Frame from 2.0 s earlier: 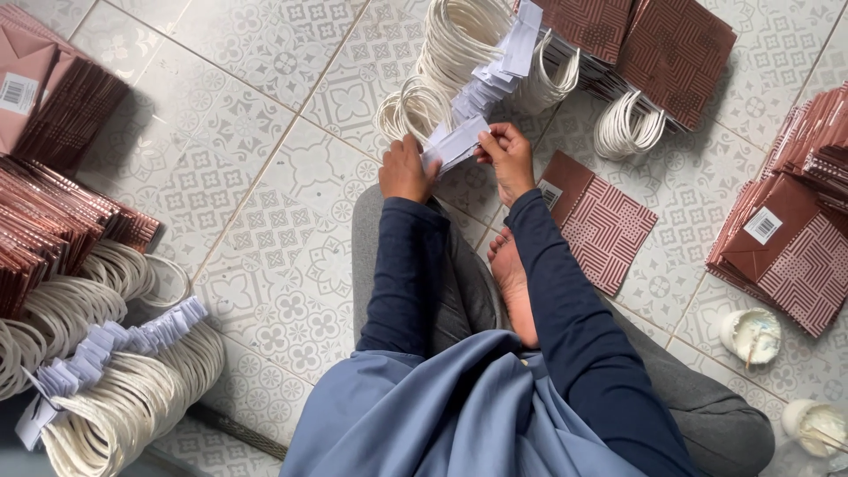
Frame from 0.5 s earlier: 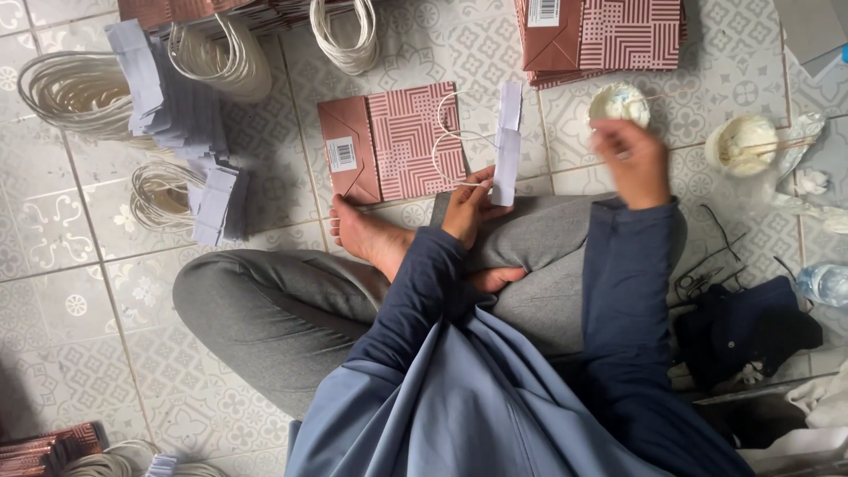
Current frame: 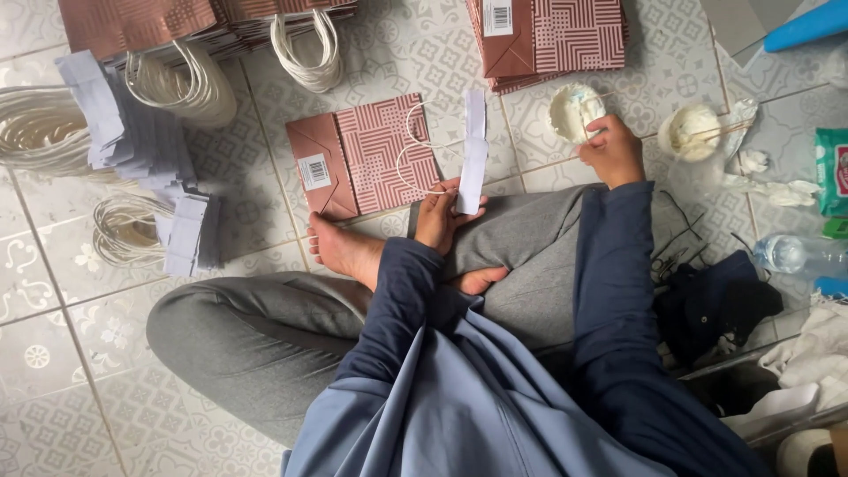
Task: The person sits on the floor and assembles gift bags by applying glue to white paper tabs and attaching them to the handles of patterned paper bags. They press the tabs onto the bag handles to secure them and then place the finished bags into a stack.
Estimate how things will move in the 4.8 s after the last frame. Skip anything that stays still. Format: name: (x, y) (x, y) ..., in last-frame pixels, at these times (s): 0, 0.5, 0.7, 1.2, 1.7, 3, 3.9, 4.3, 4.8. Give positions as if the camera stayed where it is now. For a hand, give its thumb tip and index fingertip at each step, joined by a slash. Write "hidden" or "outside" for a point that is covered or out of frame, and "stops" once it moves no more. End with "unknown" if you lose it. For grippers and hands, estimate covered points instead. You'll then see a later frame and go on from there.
white cord handle with paper tab: (466, 179) (468, 179) (470, 179) (455, 166) (462, 172) (439, 132) (454, 121) stops
thin glue applicator stick: (587, 122) (592, 100) (583, 116) (593, 107) (492, 140) (506, 106) (494, 95) (470, 108) (477, 109)
left hand: (454, 189)/(465, 180) (459, 189)/(467, 179) (460, 188)/(467, 178) (444, 179)/(451, 167) (448, 182)/(455, 170) (429, 150)/(433, 138) (440, 134)/(445, 125) stops
right hand: (580, 147)/(590, 131) (600, 105)/(601, 93) (591, 116)/(588, 108) (581, 113)/(580, 106) (500, 136)/(496, 134) (513, 100)/(510, 96) (499, 88)/(492, 87) (466, 104)/(460, 104) (477, 106)/(473, 105)

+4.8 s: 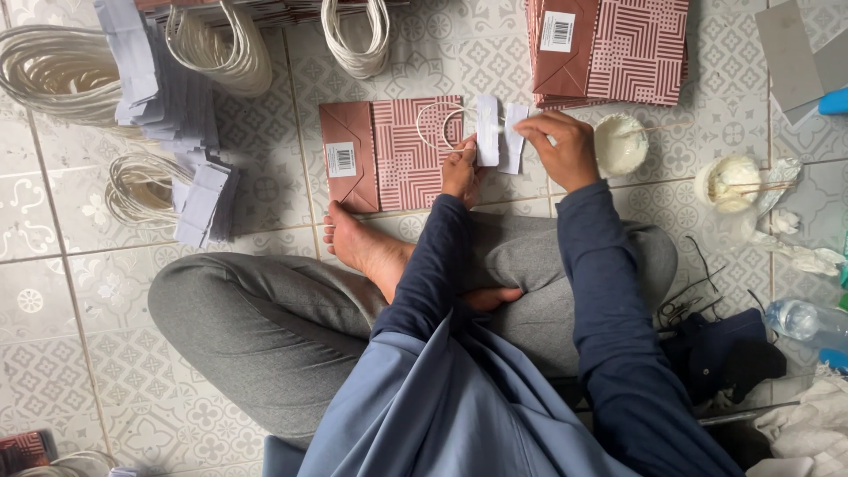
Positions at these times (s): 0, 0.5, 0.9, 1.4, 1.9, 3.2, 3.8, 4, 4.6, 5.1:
thin glue applicator stick: (511, 125) (692, 126) (678, 153) (705, 136) (555, 119) (548, 143) (551, 136) (558, 118) (720, 128) (732, 147)
right hand: (518, 127)/(514, 126) (668, 116)/(657, 112) (647, 144)/(641, 137) (669, 125)/(663, 114) (542, 112)/(539, 117) (535, 130)/(531, 126) (538, 133)/(532, 132) (546, 117)/(538, 115) (687, 127)/(683, 117) (693, 145)/(697, 133)

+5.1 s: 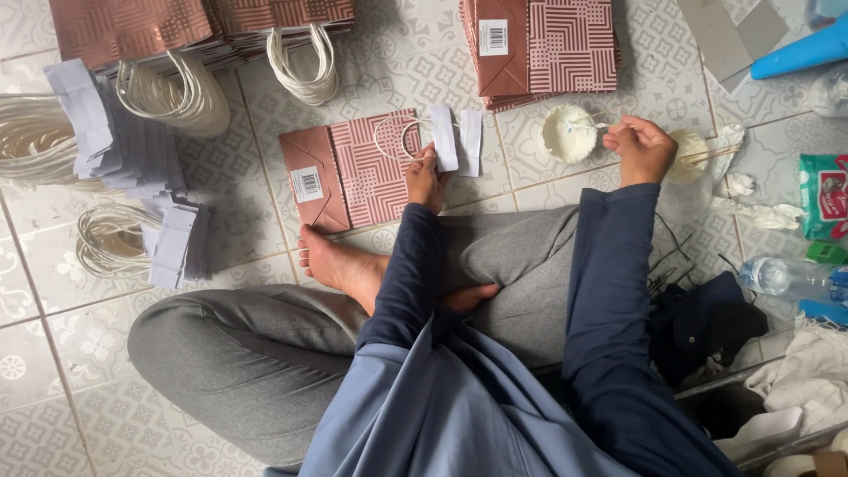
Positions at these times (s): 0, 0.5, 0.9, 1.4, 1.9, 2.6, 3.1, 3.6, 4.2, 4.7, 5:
patterned copper paper bag: (352, 171) (352, 171) (352, 171) (352, 171) (352, 171) (352, 171) (352, 171) (354, 156) (301, 159) stops
white cord handle with paper tab: (441, 139) (442, 138) (444, 138) (447, 136) (446, 134) (377, 149) (449, 151) (534, 68) (448, 98) (427, 120) (420, 130)
left hand: (429, 150)/(433, 142) (429, 149)/(433, 141) (432, 150)/(436, 142) (434, 147)/(438, 139) (434, 144)/(440, 135) (366, 166)/(368, 154) (431, 174)/(446, 161) (428, 174)/(383, 139) (377, 185)/(338, 145) (371, 193)/(348, 162) (365, 179)/(354, 166)
right hand: (621, 129)/(623, 117) (615, 125)/(626, 123) (622, 120)/(630, 122) (626, 115)/(636, 120) (639, 114)/(669, 96) (455, 125)/(451, 111) (422, 144)/(418, 113) (504, 83)/(496, 61) (468, 106)/(470, 97) (446, 122)/(449, 115) (441, 128)/(444, 120)

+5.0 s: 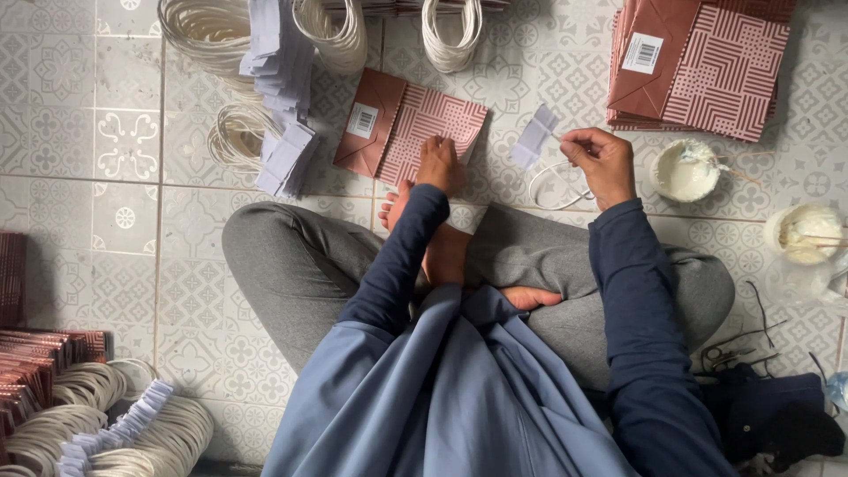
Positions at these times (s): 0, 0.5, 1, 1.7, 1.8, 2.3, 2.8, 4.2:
white cord handle with paper tab: (537, 138) (471, 171) (472, 168) (472, 180) stops
left hand: (457, 169)/(451, 153) (438, 166)/(437, 165) (443, 167)/(440, 164) (453, 175)/(450, 171) stops
right hand: (559, 141)/(564, 135) (491, 160)/(491, 150) (485, 141)/(486, 135) (489, 149)/(480, 152) stops

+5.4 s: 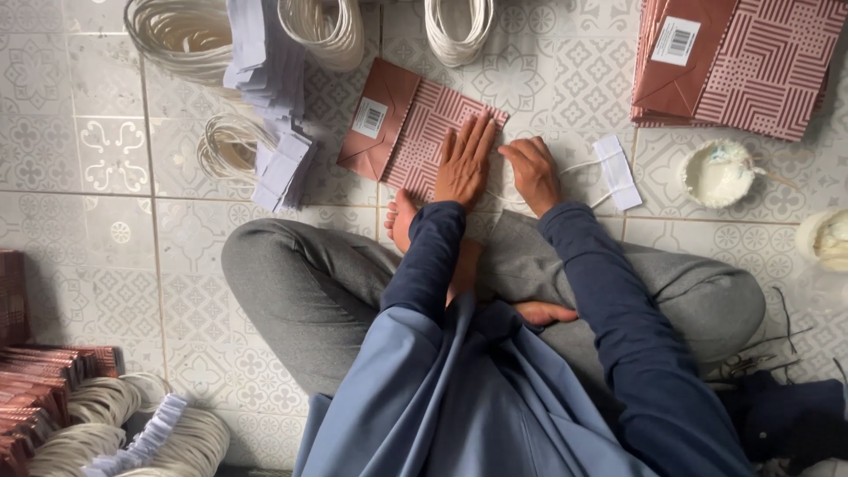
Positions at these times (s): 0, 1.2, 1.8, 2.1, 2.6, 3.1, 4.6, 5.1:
patterned copper paper bag: (421, 133) (421, 133) (430, 143) (434, 139) (436, 136) (436, 136) (441, 119) (440, 122)
white cord handle with paper tab: (504, 193) (514, 179) (526, 207) (510, 209) (526, 196) stops
white cord handle with paper tab: (612, 174) (612, 174) (612, 174) (612, 174) (613, 156) (661, 114) (501, 152) (500, 147)
left hand: (483, 157)/(494, 124) (497, 148)/(488, 112) (436, 188)/(401, 168) (443, 188)/(390, 174) (477, 195)/(480, 154) (499, 188)/(485, 147) (465, 150)/(465, 141) (461, 150)/(457, 155)
right hand: (509, 151)/(499, 152) (506, 119)/(509, 111) (465, 232)/(457, 222) (565, 171)/(566, 149) (609, 168)/(613, 155) (674, 140)/(684, 137) (535, 145)/(530, 142) (538, 138)/(533, 133)

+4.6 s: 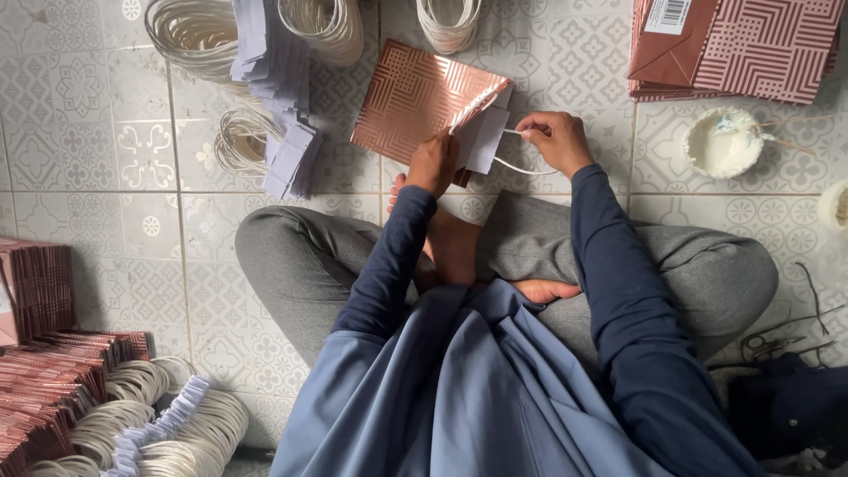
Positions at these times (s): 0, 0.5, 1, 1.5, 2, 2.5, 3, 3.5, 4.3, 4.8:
white cord handle with paper tab: (489, 140) (488, 136) (497, 134) (516, 147) stops
left hand: (455, 140)/(456, 133) (450, 141)/(448, 146) (467, 152)/(467, 142) (474, 160)/(464, 135) stops

